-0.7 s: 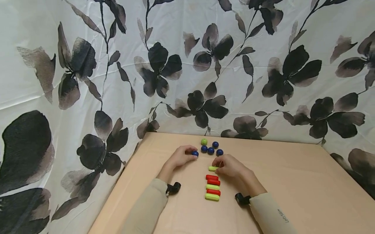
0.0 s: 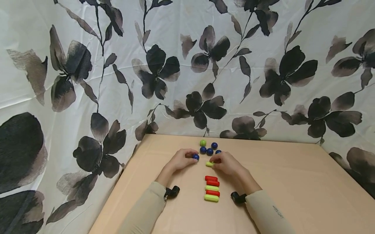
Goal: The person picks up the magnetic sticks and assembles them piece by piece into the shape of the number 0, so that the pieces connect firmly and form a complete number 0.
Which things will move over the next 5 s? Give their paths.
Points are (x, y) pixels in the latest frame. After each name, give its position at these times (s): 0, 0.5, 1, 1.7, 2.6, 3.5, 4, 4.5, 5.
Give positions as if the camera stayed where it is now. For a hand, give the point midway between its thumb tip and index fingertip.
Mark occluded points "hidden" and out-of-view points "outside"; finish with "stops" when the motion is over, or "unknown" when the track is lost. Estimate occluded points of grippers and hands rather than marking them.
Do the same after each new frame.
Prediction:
right hand: (210, 165) (206, 162) (207, 162) (216, 151) (218, 157) (215, 158) (215, 158) (220, 154) (213, 166)

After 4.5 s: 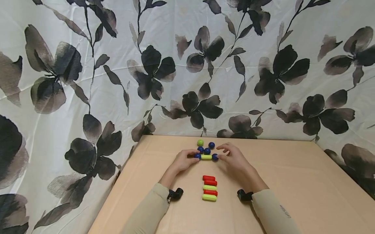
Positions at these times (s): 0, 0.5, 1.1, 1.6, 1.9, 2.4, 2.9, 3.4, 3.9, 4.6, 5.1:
red magnetic stick: (209, 178) (209, 178) (209, 178) (208, 173) (207, 173) (212, 170) (216, 166) stops
right hand: (216, 153) (210, 165) (205, 175) (206, 174) (206, 176) (208, 175) (212, 165) (213, 165) (213, 165) (212, 156) (213, 157)

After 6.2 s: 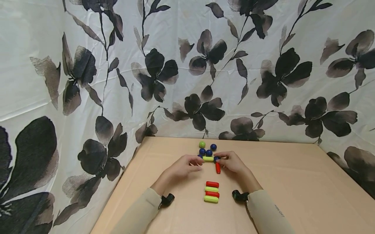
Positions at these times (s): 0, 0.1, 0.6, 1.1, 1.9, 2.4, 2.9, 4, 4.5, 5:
red magnetic stick: (213, 185) (213, 185) (213, 185) (215, 186) (213, 185) (213, 184) (205, 165) (199, 167) stops
left hand: (202, 166) (204, 171) (212, 183) (214, 189) (213, 190) (212, 184) (206, 164) (202, 165) (202, 166) (200, 161)

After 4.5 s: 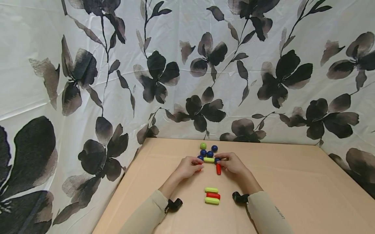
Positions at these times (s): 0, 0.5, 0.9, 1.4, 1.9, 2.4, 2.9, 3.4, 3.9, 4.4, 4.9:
blue magnetic ball: (210, 154) (210, 154) (210, 154) (210, 154) (209, 154) (210, 153) (213, 151) (219, 148) (221, 156) (221, 164) (219, 170)
left hand: (203, 166) (201, 161) (200, 158) stops
right hand: (216, 160) (215, 160) (214, 156) (211, 151) (208, 153) (207, 154) (209, 150) (216, 148) (218, 157) (217, 165) (216, 171)

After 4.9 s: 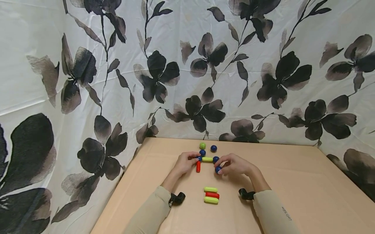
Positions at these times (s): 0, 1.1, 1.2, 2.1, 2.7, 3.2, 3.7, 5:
left hand: (198, 158) (198, 157) (198, 157) (198, 158) (198, 158) (198, 158) (198, 156) (204, 151)
right hand: (216, 171) (212, 176) (212, 176) (213, 177) (213, 170) (216, 158) stops

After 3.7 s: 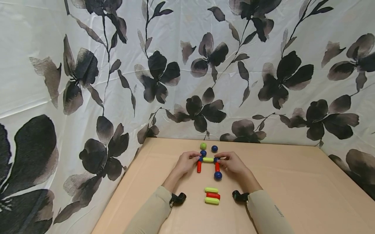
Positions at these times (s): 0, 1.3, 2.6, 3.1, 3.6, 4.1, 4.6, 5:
blue magnetic ball: (203, 153) (204, 154) (201, 167) (198, 177) (199, 176) (201, 175) stops
left hand: (199, 157) (205, 152) (201, 167) (199, 179) (200, 177) (203, 175) stops

